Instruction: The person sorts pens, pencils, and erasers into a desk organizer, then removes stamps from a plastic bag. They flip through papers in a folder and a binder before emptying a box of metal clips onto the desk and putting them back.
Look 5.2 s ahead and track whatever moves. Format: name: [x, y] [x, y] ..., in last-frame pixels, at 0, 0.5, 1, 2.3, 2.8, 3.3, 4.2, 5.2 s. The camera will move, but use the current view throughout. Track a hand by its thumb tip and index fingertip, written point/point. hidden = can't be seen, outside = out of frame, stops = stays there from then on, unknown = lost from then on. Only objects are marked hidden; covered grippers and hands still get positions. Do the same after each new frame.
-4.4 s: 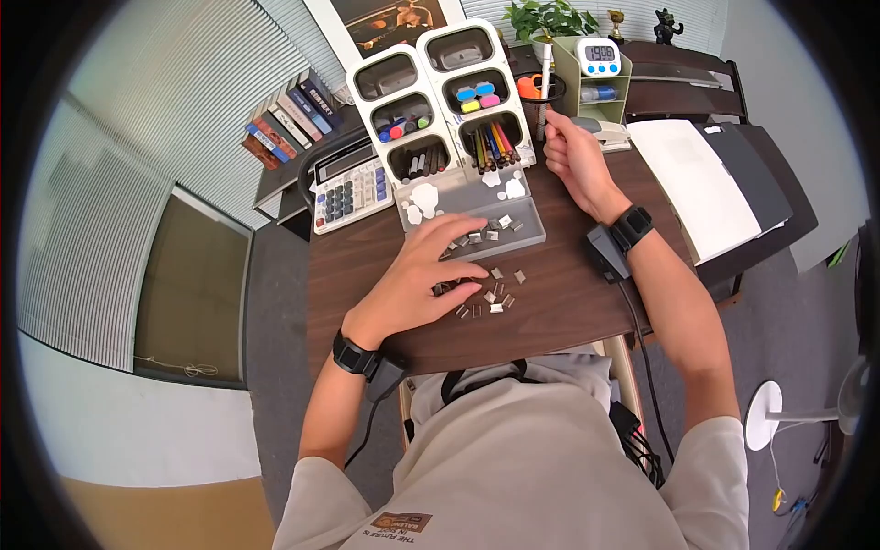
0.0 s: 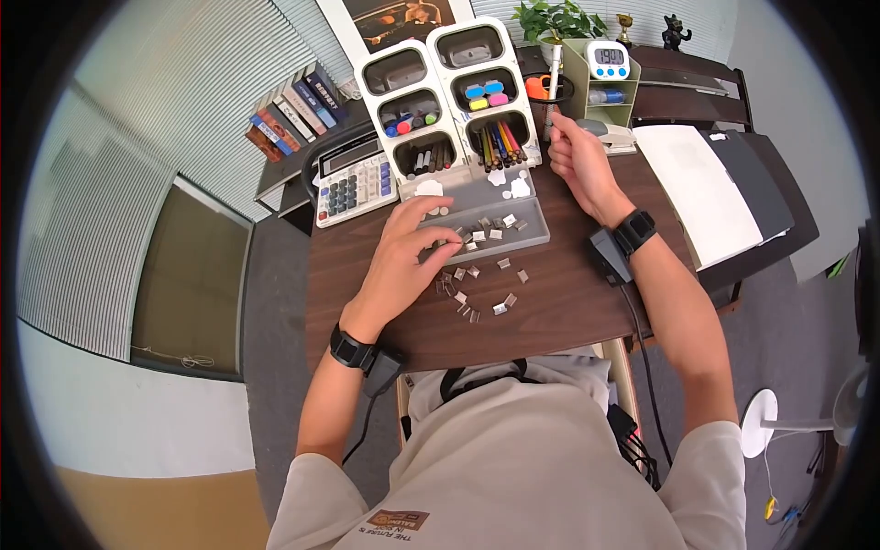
small metal clip: [459, 274] [459, 274] [459, 274] [459, 274] [459, 274] [460, 280] [417, 228] hidden
small metal clip: [474, 271] [474, 271] [476, 275] [428, 233] hidden hidden hidden hidden
left hand: [453, 250]/[456, 242] [459, 260]/[464, 250] [468, 286]/[474, 274] [425, 242]/[425, 235] [448, 283]/[455, 269] [454, 288]/[454, 278] [412, 235]/[412, 228] [442, 284]/[438, 276]

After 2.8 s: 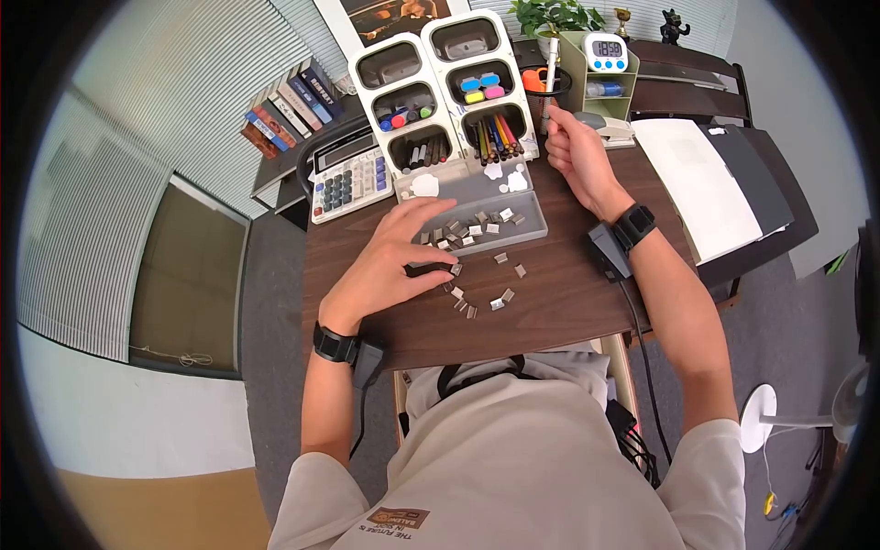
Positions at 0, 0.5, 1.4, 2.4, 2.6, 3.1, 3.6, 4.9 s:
small metal clip: [500, 257] [500, 257] [500, 257] [500, 257] [500, 257] [500, 257] [500, 257] [476, 256]
small metal clip: [443, 273] [443, 273] [443, 273] [443, 270] [426, 240] [412, 224] hidden hidden
small metal clip: [455, 269] [457, 275] [413, 223] hidden hidden hidden hidden hidden
left hand: [444, 278]/[452, 264] [451, 284]/[451, 274] [408, 230]/[407, 223] [439, 279]/[434, 271] [422, 249]/[417, 242] [405, 230]/[403, 222] [428, 245]/[431, 236] [474, 269]/[469, 262]

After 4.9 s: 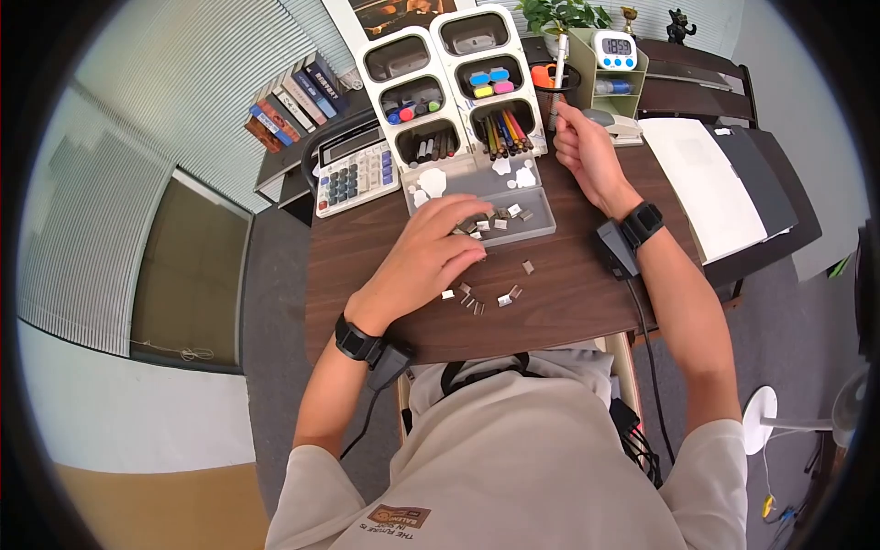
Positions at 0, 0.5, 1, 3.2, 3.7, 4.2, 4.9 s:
small metal clip: [484, 252] [481, 259] [466, 238] hidden hidden hidden hidden
small metal clip: [465, 289] [465, 289] [465, 289] [445, 246] [423, 231] hidden hidden
left hand: [482, 265]/[477, 257] [475, 275]/[481, 256] [461, 247]/[456, 239] [440, 255]/[434, 247] [416, 236]/[415, 231] [426, 251]/[425, 245] [432, 277]/[431, 268]

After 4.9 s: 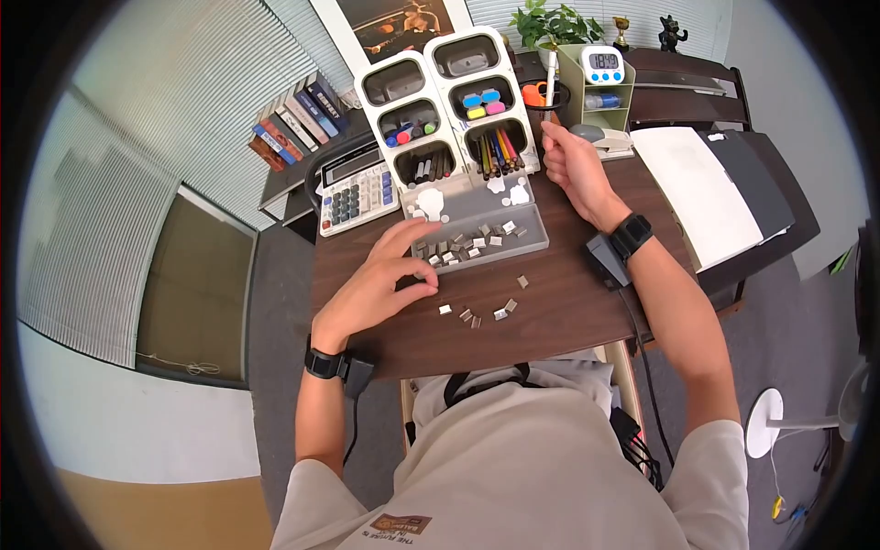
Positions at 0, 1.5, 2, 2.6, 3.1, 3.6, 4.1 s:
small metal clip: [523, 282] [523, 282] [521, 283] [526, 213] hidden hidden hidden
small metal clip: [510, 305] [510, 305] [510, 305] [510, 305] [510, 305] [507, 301] [520, 219]
left hand: [430, 294]/[429, 285] [378, 195]/[378, 188] [380, 195]/[381, 186] [384, 197]/[384, 189] stops
right hand: [545, 124]/[550, 147] [525, 268]/[518, 257] [523, 289]/[523, 279] [525, 217]/[524, 216] [516, 292]/[507, 280] [507, 303]/[501, 294] [520, 220]/[520, 214]

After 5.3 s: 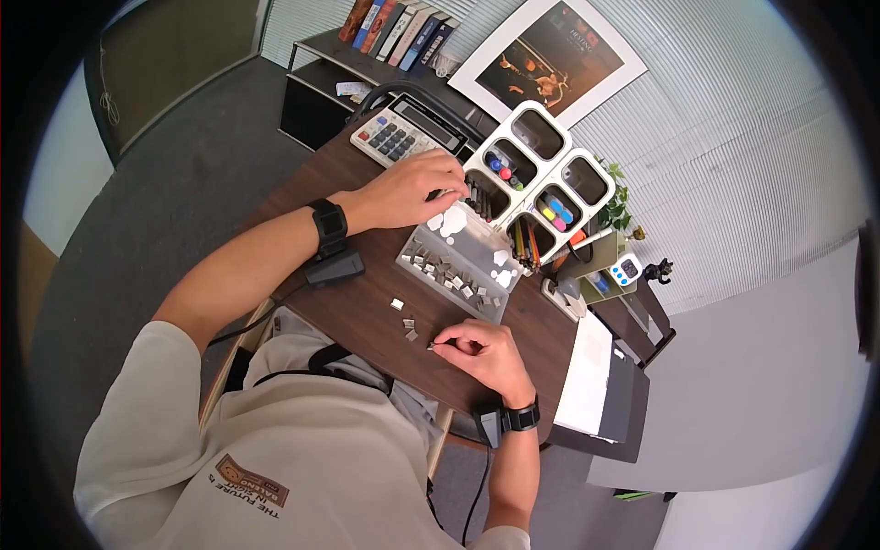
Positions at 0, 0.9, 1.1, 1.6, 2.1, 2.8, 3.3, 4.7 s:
small metal clip: [430, 345] [474, 305] hidden hidden hidden hidden hidden hidden
small metal clip: [411, 335] [411, 335] [411, 335] [418, 329] [420, 327] [479, 292] hidden hidden
small metal clip: [408, 323] [408, 323] [408, 323] [408, 323] [408, 323] [408, 323] [408, 323] [480, 290]
right hand: [439, 348]/[440, 339] [476, 312]/[478, 304] [450, 325]/[451, 313] [425, 335]/[425, 325] [426, 333]/[428, 322] [481, 298]/[486, 292] [436, 330]/[434, 310] [482, 298]/[485, 288]

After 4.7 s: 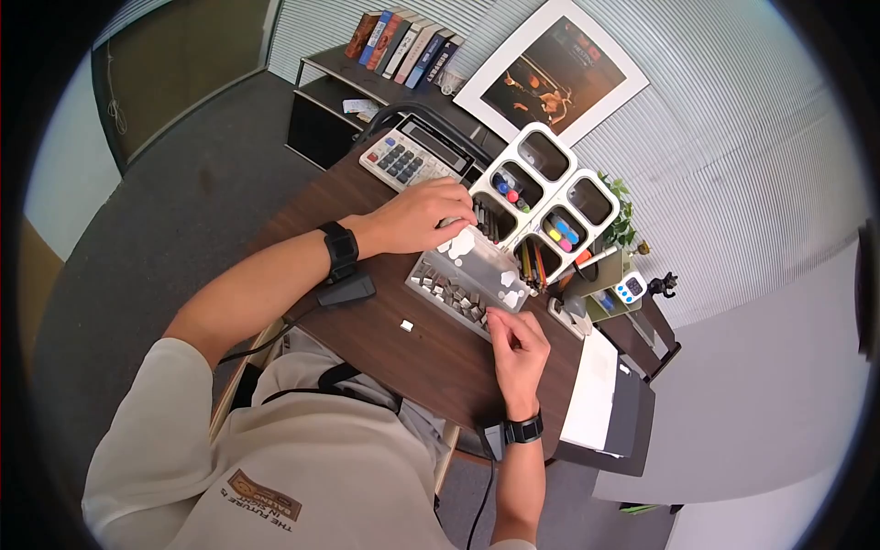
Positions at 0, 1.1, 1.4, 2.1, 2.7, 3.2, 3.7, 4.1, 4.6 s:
translucent gray plastic case: [470, 280] [470, 280] [470, 280] [470, 280] [470, 280] [470, 280] [470, 280] [470, 280] [451, 291]
small metal clip: [406, 326] [426, 341] [493, 321] hidden hidden hidden hidden hidden hidden
small metal clip: hidden hidden hidden [473, 357] [471, 353] [471, 342] [505, 317] hidden hidden
right hand: [490, 319]/[493, 309] [437, 344]/[439, 337] [497, 331]/[496, 325] [513, 328]/[512, 330] [475, 361]/[479, 350] [476, 349]/[479, 343] [511, 322]/[512, 321] [525, 308]/[526, 307] [498, 316]/[501, 319]

